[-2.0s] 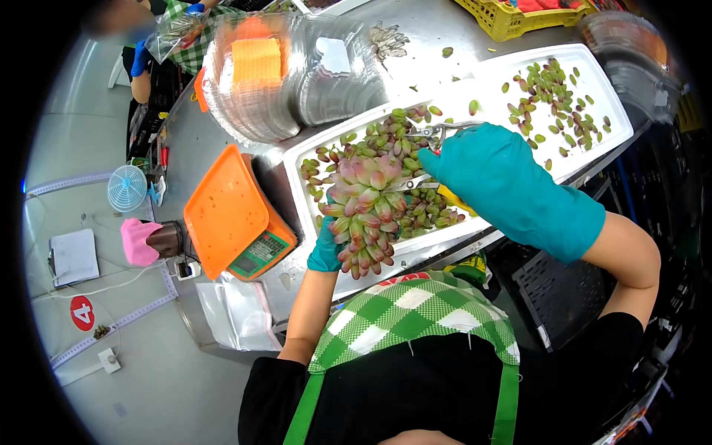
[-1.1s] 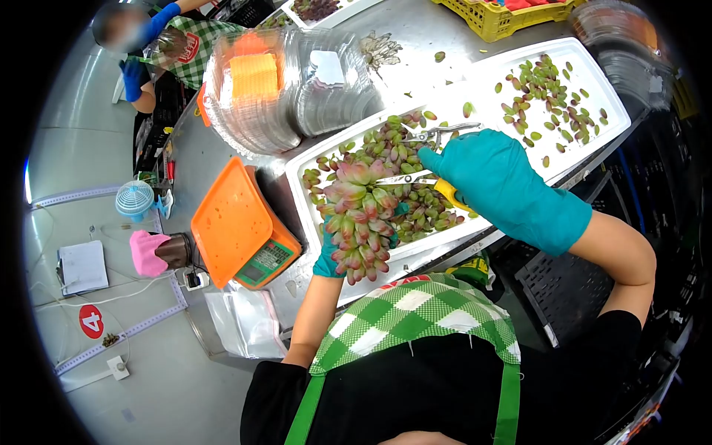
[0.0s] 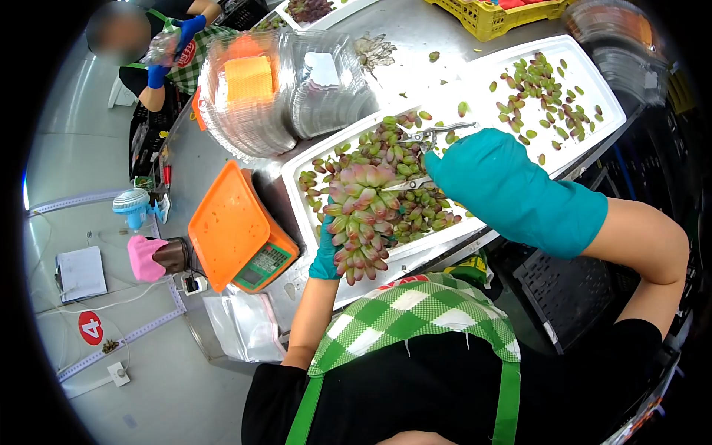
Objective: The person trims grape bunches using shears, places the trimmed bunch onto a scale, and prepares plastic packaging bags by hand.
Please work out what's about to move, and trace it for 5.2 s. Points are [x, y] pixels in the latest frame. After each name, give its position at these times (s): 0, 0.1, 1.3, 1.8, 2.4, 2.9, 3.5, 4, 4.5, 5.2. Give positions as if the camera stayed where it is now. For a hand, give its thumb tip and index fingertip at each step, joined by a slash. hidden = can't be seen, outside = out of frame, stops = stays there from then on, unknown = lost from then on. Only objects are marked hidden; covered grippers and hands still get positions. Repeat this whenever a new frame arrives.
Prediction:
pink-green grape bunch: [362, 218] [359, 219] [359, 210] [369, 204] [376, 229] [365, 219] [367, 210] [366, 208] [368, 210] [361, 211]
yellow-handled scissors: [423, 182] [436, 185] [461, 173] [419, 219] [364, 219] [392, 166] [379, 178] [370, 188] [376, 189] [406, 218]
left hand: [334, 200]/[362, 186] [340, 193]/[355, 173] [327, 197]/[360, 186] [330, 200]/[354, 186] [349, 214]/[376, 205] [329, 205]/[364, 193] [334, 211]/[352, 196] [334, 210]/[364, 194] [332, 212]/[361, 196] [321, 216]/[349, 196]
right hand: [462, 177]/[447, 162] [461, 185]/[460, 177] [483, 175]/[460, 146] [422, 241]/[423, 207] [386, 205]/[346, 194] [422, 152]/[368, 132] [413, 179]/[381, 152] [406, 184]/[379, 153] [415, 183]/[387, 153] [441, 205]/[422, 181]

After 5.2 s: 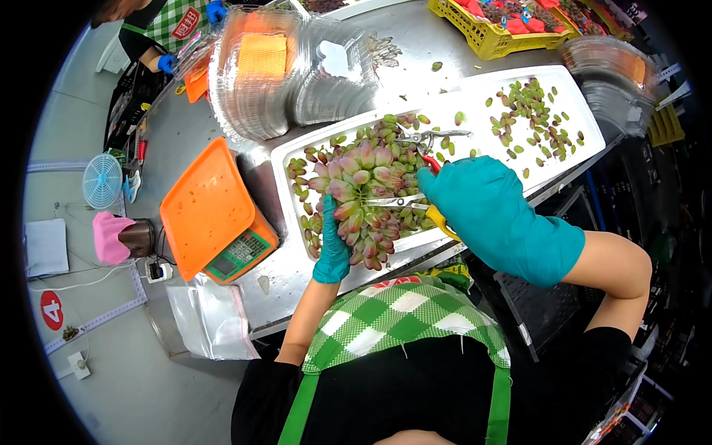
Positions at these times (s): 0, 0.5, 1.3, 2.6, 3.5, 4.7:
pink-green grape bunch: [365, 200] [369, 204] [376, 204] [379, 192] [381, 195] [373, 197]
yellow-handled scissors: [424, 207] [412, 201] [429, 210] [460, 195] [413, 173] [444, 184]
left hand: [325, 200]/[351, 184] [333, 199]/[365, 187] [340, 196]/[374, 185] [352, 187]/[368, 182] [352, 195]/[367, 186] [331, 186]/[370, 174]
right hand: [459, 198]/[444, 173] [456, 193]/[427, 166] [460, 210]/[442, 179] [471, 205]/[465, 176] [407, 175]/[421, 133] [430, 186]/[437, 164]

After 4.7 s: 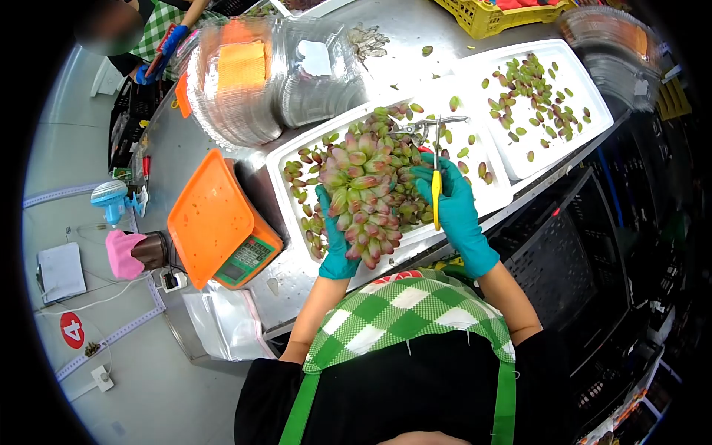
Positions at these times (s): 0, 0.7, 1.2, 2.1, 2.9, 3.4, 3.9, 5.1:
pink-green grape bunch: [364, 197] [372, 188] [354, 186] [360, 194] [364, 196] [366, 194] [360, 190] [366, 191]
yellow-handled scissors: [436, 178] [417, 171] [381, 183] [421, 185] [400, 183] [407, 181] [429, 199] hidden
left hand: [319, 191]/[360, 173] [323, 174]/[359, 157] [321, 183]/[351, 159] [320, 187]/[366, 169] [328, 186]/[370, 171] [327, 186]/[372, 170] [320, 186]/[355, 165] [328, 185]/[362, 165]
right hand: [420, 182]/[427, 157] [416, 164]/[395, 159] [384, 196]/[390, 134] [444, 180]/[433, 153] [439, 183]/[420, 148] [442, 182]/[430, 150] [453, 193]/[432, 170] [426, 200]/[423, 192]

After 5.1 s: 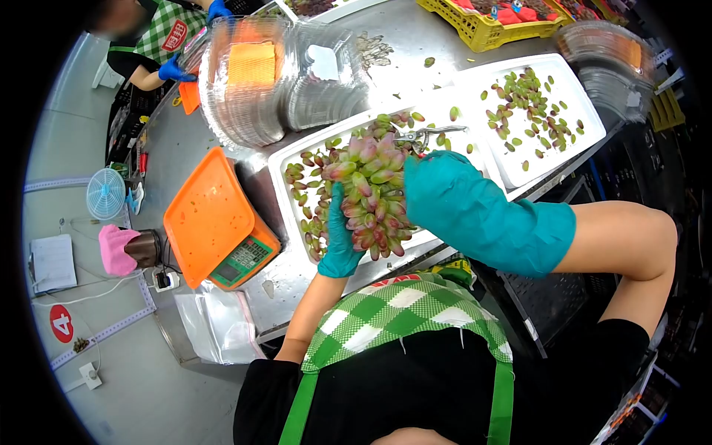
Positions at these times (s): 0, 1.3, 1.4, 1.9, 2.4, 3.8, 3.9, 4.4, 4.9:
pink-green grape bunch: [372, 192] [365, 197] [364, 197] [368, 202] [381, 203] [388, 203] [387, 204] [395, 203] [386, 200]
yellow-handled scissors: hidden [421, 207] [421, 201] [424, 179] [413, 183] [428, 185] [427, 185] [420, 178] [431, 176]
left hand: [335, 184]/[368, 168] [328, 188]/[358, 170] [329, 190]/[360, 174] [332, 190]/[370, 175] [345, 193]/[381, 183] [346, 190]/[394, 182] [348, 191]/[395, 185] [360, 188]/[403, 183] [346, 188]/[393, 178]
right hand: [433, 200]/[429, 192] [443, 218]/[420, 184] [435, 208]/[420, 175] [450, 182]/[423, 149] [442, 175]/[418, 148] [463, 175]/[429, 146] [457, 174]/[425, 146] [451, 177]/[428, 153] [447, 189]/[426, 153]

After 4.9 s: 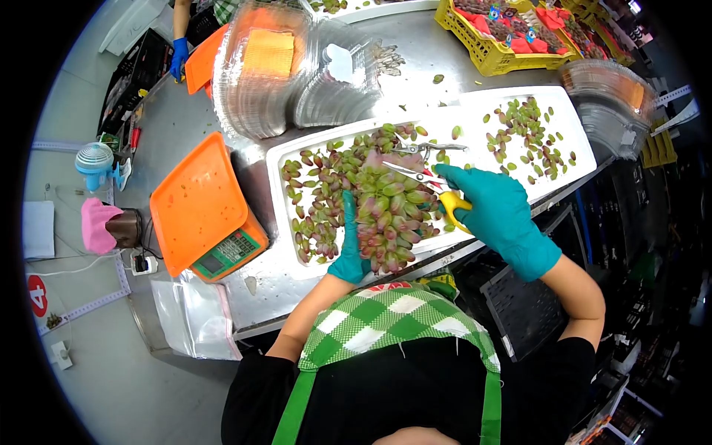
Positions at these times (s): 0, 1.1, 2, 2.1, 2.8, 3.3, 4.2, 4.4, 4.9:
pink-green grape bunch: [389, 209] [400, 205] [398, 198] [398, 194] [407, 191] [367, 203] [374, 197] [368, 201] [355, 210]
yellow-handled scissors: [441, 191] [447, 213] [455, 192] [458, 193] [445, 184] [421, 207] [445, 228] [452, 216] [437, 202]
left hand: [352, 193]/[398, 188] [359, 185]/[399, 183] [356, 180]/[397, 169] [355, 179]/[395, 167] [368, 169]/[381, 153] [330, 186]/[366, 167] [336, 192]/[367, 174] unknown
right hand: [454, 205]/[440, 169] [474, 211]/[455, 177] [445, 201]/[446, 166] [440, 201]/[445, 169] [434, 182]/[421, 167] [399, 214]/[414, 169] [427, 239]/[440, 196] [426, 229]/[447, 182] [417, 215]/[432, 174]

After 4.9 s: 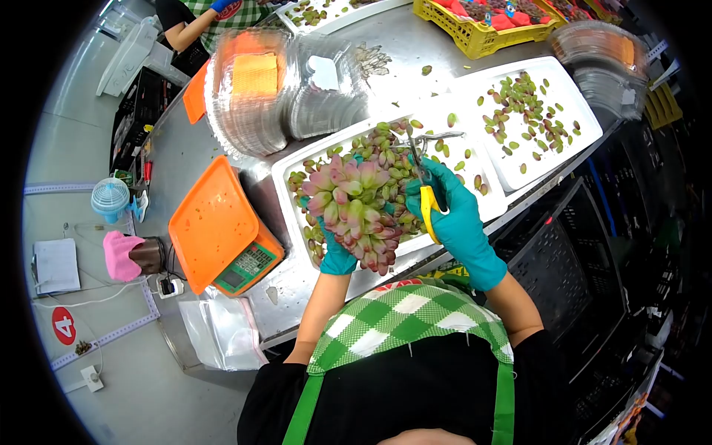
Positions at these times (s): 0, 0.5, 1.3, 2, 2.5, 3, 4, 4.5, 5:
pink-green grape bunch: [355, 209] [359, 202] [347, 194] [352, 193] [389, 181] [360, 200] [349, 185] [343, 186] [343, 191]
yellow-handled scissors: [425, 189] [415, 204] [407, 201] [407, 219] [436, 174] [401, 181] [384, 170] [415, 216] [389, 195]
left hand: [317, 191]/[339, 164] [319, 199]/[336, 175] [307, 188]/[328, 160] [321, 184]/[344, 160] [333, 168]/[349, 143] [305, 181]/[338, 146] [366, 188]/[361, 166] [329, 184]/[344, 166] [353, 193]/[352, 172]
right hand: [407, 205]/[416, 162] [403, 210]/[395, 195] [389, 214]/[391, 190] [393, 231]/[408, 177] [421, 178]/[415, 162] [391, 194]/[396, 160] [368, 188]/[382, 148] [423, 228]/[406, 187] [431, 190]/[407, 159]

